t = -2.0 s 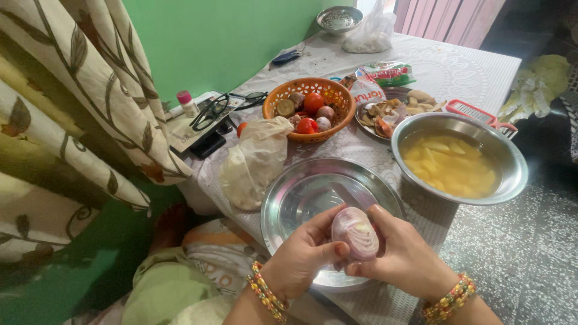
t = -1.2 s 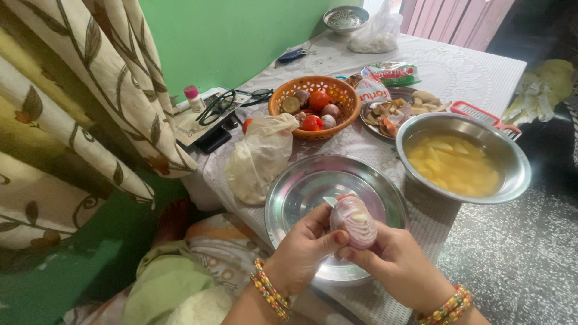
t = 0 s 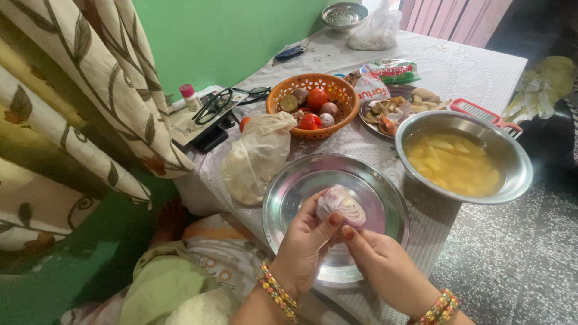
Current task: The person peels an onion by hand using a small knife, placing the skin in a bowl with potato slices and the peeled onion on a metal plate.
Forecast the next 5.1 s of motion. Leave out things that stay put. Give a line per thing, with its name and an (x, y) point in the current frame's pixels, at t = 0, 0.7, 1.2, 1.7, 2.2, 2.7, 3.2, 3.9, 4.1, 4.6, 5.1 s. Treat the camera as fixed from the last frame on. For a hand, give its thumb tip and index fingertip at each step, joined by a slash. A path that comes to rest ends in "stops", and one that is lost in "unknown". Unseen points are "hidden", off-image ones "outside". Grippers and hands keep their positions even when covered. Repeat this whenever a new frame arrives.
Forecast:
peeled red onion: (341, 207) (334, 212) (342, 214) (367, 206) (354, 216) (338, 234) (338, 238) (337, 238) (336, 228) (323, 218) (353, 221)
peeled onion half: hidden hidden (326, 216) (321, 214) (297, 201) stops
small red-handled knife: hidden hidden (376, 206) (397, 216) (382, 216) (357, 215) (351, 215) (337, 228) (333, 237) (405, 187) (425, 198)
left hand: (335, 214)/(338, 192) (322, 213)/(326, 186) (336, 224)/(336, 189) (328, 225)/(327, 198) (336, 202)/(344, 199) (328, 211)/(342, 205) (328, 205)/(346, 204) (321, 202)/(342, 212) (322, 197)/(340, 205) (303, 193)/(325, 195) (339, 208)/(344, 198)
right hand: (349, 233)/(341, 256) (356, 242)/(365, 272) (357, 235)/(363, 210) (394, 203)/(384, 210) (358, 235)/(369, 207) (344, 247)/(361, 219) (331, 257)/(363, 236) (335, 256)/(334, 238) (333, 255)/(330, 251) (419, 198)/(410, 204) (415, 207)/(432, 214)

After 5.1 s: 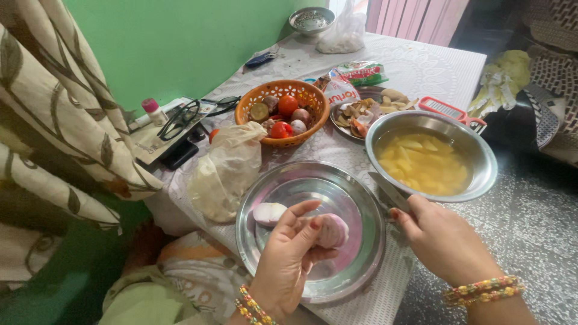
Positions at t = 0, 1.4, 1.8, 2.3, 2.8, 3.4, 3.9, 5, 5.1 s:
peeled red onion: (329, 231) (336, 233) (330, 228) (314, 227) (317, 229) (315, 235) (319, 235) (322, 229) (322, 227)
small red-handled knife: (399, 200) (327, 219) (320, 222) (334, 208) (354, 209) (356, 209) (347, 209) (339, 222) (336, 218)
left hand: (313, 219)/(318, 208) (317, 221)/(329, 217) (313, 219)/(324, 213) (300, 217)/(308, 209) (310, 223)/(312, 210) (298, 222)/(302, 217) (304, 224)/(311, 208) (317, 234)/(318, 211) (317, 233)/(318, 211)
right hand: (390, 210)/(407, 215) (328, 252)/(343, 250) (326, 243)/(336, 241) (340, 226)/(352, 240) (354, 218)/(361, 221) (357, 227)/(361, 213) (353, 219)/(355, 220) (320, 240)/(332, 232) (322, 239)/(326, 230)

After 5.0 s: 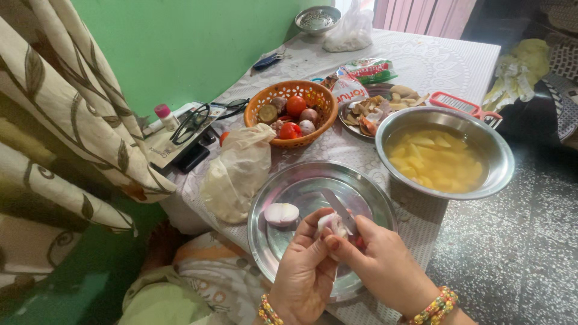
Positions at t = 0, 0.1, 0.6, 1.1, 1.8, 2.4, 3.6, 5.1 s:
peeled red onion: (331, 228) (331, 227) (332, 226) (336, 230) (328, 222) (318, 227) (349, 238) (353, 218)
small red-handled knife: (348, 221) (345, 218) (336, 219) (340, 217) (364, 215) (371, 201) (374, 231) (343, 213)
left hand: (326, 234)/(327, 211) (326, 232)/(326, 210) (330, 230)/(327, 209) (342, 234)/(337, 214) (328, 228)/(330, 209) (317, 224)/(318, 206) (333, 226)/(346, 219) (338, 203)/(344, 201)
right hand: (329, 239)/(342, 232) (331, 239)/(335, 229) (337, 238)/(328, 238) (349, 228)/(330, 237) (360, 216)/(356, 242) (369, 212)/(374, 210) (350, 255)/(372, 235) (350, 228)/(342, 232)

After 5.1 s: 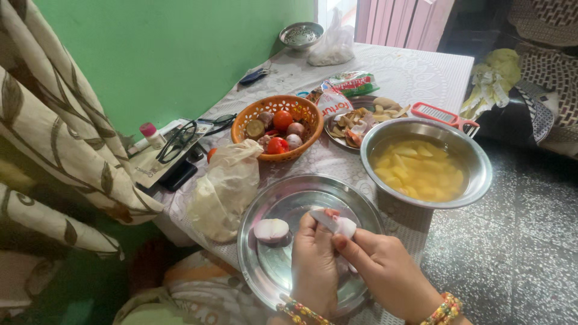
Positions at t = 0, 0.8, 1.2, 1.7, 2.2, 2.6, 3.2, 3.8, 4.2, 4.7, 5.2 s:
peeled red onion: (341, 230) (341, 237) (344, 233) (341, 232) (328, 228) (343, 234) (340, 236) (330, 230) (334, 234) (334, 241) (333, 245)
small red-handled knife: (331, 226) (345, 216) (345, 220) (326, 227) (350, 223) (357, 226) (350, 233) (325, 229) (350, 224) (347, 230) (340, 230)
left hand: (326, 216)/(333, 213) (321, 225)/(337, 222) (321, 220)/(337, 219) (321, 222)/(332, 212) (310, 216)/(325, 213) (321, 221)/(343, 221) (315, 221)/(334, 218) (314, 223)/(326, 215) (311, 220)/(333, 221) (317, 222)/(331, 225) (318, 221)/(336, 218)
right hand: (339, 241)/(332, 244) (326, 254)/(338, 232) (330, 249)/(334, 233) (335, 245)/(331, 243) (341, 237)/(347, 255) (329, 249)/(348, 227) (326, 248)/(341, 242) (337, 241)/(333, 258) (327, 250)/(348, 239) (333, 252)/(342, 240) (337, 252)/(337, 240)

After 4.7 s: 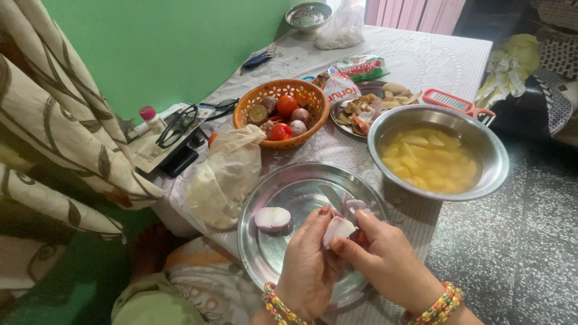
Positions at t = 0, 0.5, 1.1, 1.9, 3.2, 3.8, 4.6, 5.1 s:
peeled red onion: (338, 232) (337, 236) (336, 232) (345, 220) (350, 226) (343, 221) (348, 228) (347, 227)
small red-handled knife: (352, 221) (344, 221) (347, 216) (407, 203) (360, 215) (332, 222) (354, 216) (353, 217)
left hand: (321, 212)/(335, 215) (322, 211)/(341, 208) (319, 207)/(335, 209) (334, 212)/(339, 208) (336, 234)/(344, 211) (331, 228)/(341, 214) (334, 239)/(340, 216) (331, 233)/(339, 213)
right hand: (337, 243)/(346, 231) (341, 243)/(341, 231) (347, 228)/(353, 247) (396, 213)/(423, 226) (340, 244)/(351, 232) (341, 240)/(350, 246) (332, 248)/(346, 228) (334, 243)/(342, 225)

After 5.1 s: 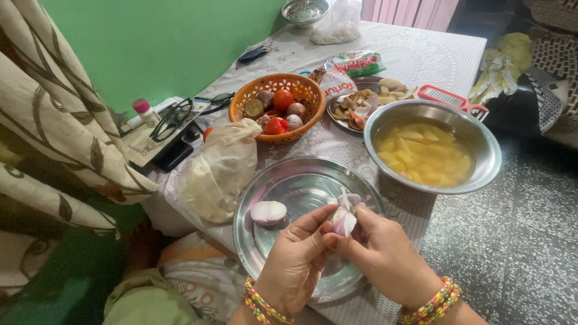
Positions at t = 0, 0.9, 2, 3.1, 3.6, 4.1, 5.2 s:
peeled red onion: (343, 222) (340, 216) (339, 222) (336, 222) (323, 224) (334, 219) (339, 219)
small red-handled knife: (350, 212) (357, 199) (347, 215) (330, 212) (336, 214) (352, 219) (329, 210)
left hand: (327, 229)/(335, 208) (319, 217)/(330, 207) (325, 230)/(337, 216) (329, 234)/(333, 219) (329, 232)/(325, 211) (322, 233)/(330, 205) (329, 229)/(334, 211)
right hand: (330, 238)/(338, 221) (355, 213)/(348, 217) (341, 230)/(336, 233) (339, 229)/(333, 234) (346, 215)/(359, 252) (333, 228)/(336, 226) (338, 227)/(330, 233)

